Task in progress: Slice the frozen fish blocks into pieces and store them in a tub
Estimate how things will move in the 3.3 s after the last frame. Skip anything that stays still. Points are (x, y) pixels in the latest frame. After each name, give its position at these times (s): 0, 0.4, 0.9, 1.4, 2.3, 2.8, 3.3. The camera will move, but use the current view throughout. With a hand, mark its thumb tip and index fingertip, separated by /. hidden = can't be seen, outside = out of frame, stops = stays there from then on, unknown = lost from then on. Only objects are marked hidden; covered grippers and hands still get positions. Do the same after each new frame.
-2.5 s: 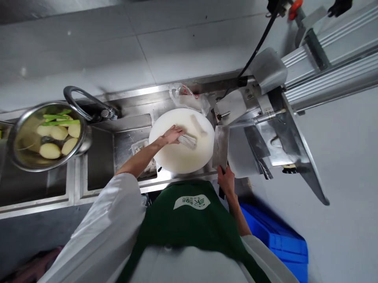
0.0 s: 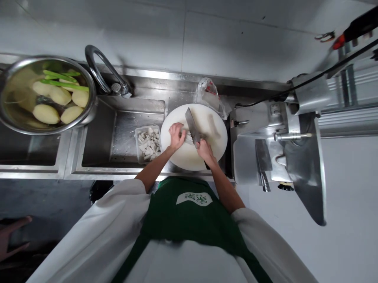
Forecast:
steel cleaver with black handle: (189, 127) (184, 127) (197, 123) (184, 154) (191, 140) (186, 135) (188, 145)
stack of frozen fish strips: (189, 137) (197, 135) stops
single thin fish strip: (213, 127) (213, 127) (213, 127) (211, 116) (184, 135) (159, 144) hidden
left hand: (184, 130)/(184, 125) (184, 130)/(179, 119) (177, 119)/(171, 106) (213, 116)/(212, 113) (183, 130)/(179, 126) (164, 143)/(162, 140) (172, 145)/(172, 145)

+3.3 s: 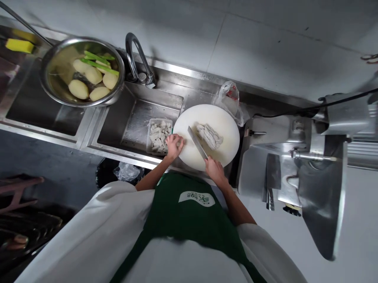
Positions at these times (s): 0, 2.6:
steel cleaver with black handle: (198, 144) (218, 144)
left hand: (182, 140)/(182, 141) (219, 149)/(219, 134)
right hand: (205, 160)/(205, 161) (211, 156)/(215, 161)

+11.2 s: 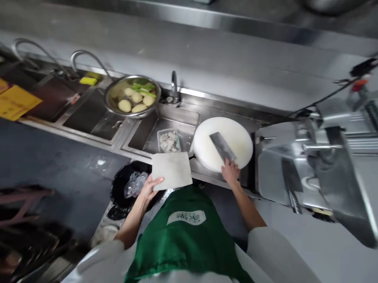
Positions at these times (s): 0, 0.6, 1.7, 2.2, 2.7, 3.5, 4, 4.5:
steel cleaver with black handle: (223, 148) (238, 134) stops
square frozen fish block: (172, 170) (219, 142) stops
left hand: (171, 174)/(168, 167) (217, 136)/(216, 132) (227, 146)/(226, 146) (232, 145)/(225, 142) (229, 146)/(226, 143) (227, 145)/(224, 144) stops
right hand: (222, 166)/(225, 160) (241, 151)/(239, 147) (225, 154)/(221, 149) (226, 147)/(223, 150) (226, 150)/(222, 148) unknown

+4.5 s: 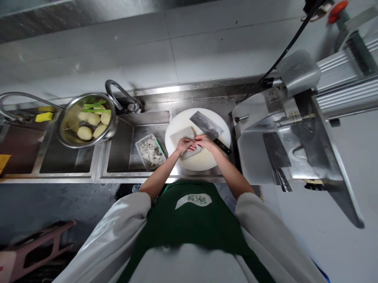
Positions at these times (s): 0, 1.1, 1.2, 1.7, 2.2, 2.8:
left hand: (197, 140)/(195, 144) (199, 151)/(196, 149) (199, 150)/(196, 149) (198, 151)/(196, 149) (197, 148)/(196, 149) (196, 144)/(196, 146)

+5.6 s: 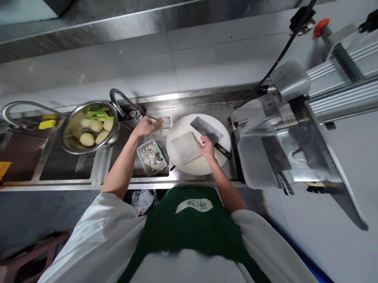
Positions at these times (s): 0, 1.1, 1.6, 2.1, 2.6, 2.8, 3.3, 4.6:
thin frozen fish sheet: hidden hidden (199, 137) (206, 137) (211, 129) (207, 134) stops
left hand: (156, 116)/(151, 122) (184, 142)/(182, 137) (191, 143)/(190, 135) (199, 130)/(198, 132) (203, 119)/(203, 119) (197, 134)/(194, 131) (190, 139)/(191, 133) (195, 154)/(195, 151)
right hand: (196, 142)/(198, 137) (203, 152)/(201, 148) (208, 143)/(206, 146) (213, 136)/(211, 137) (218, 137)/(221, 138) (219, 145)/(220, 144) (199, 148)/(198, 145) (191, 149)/(191, 151)

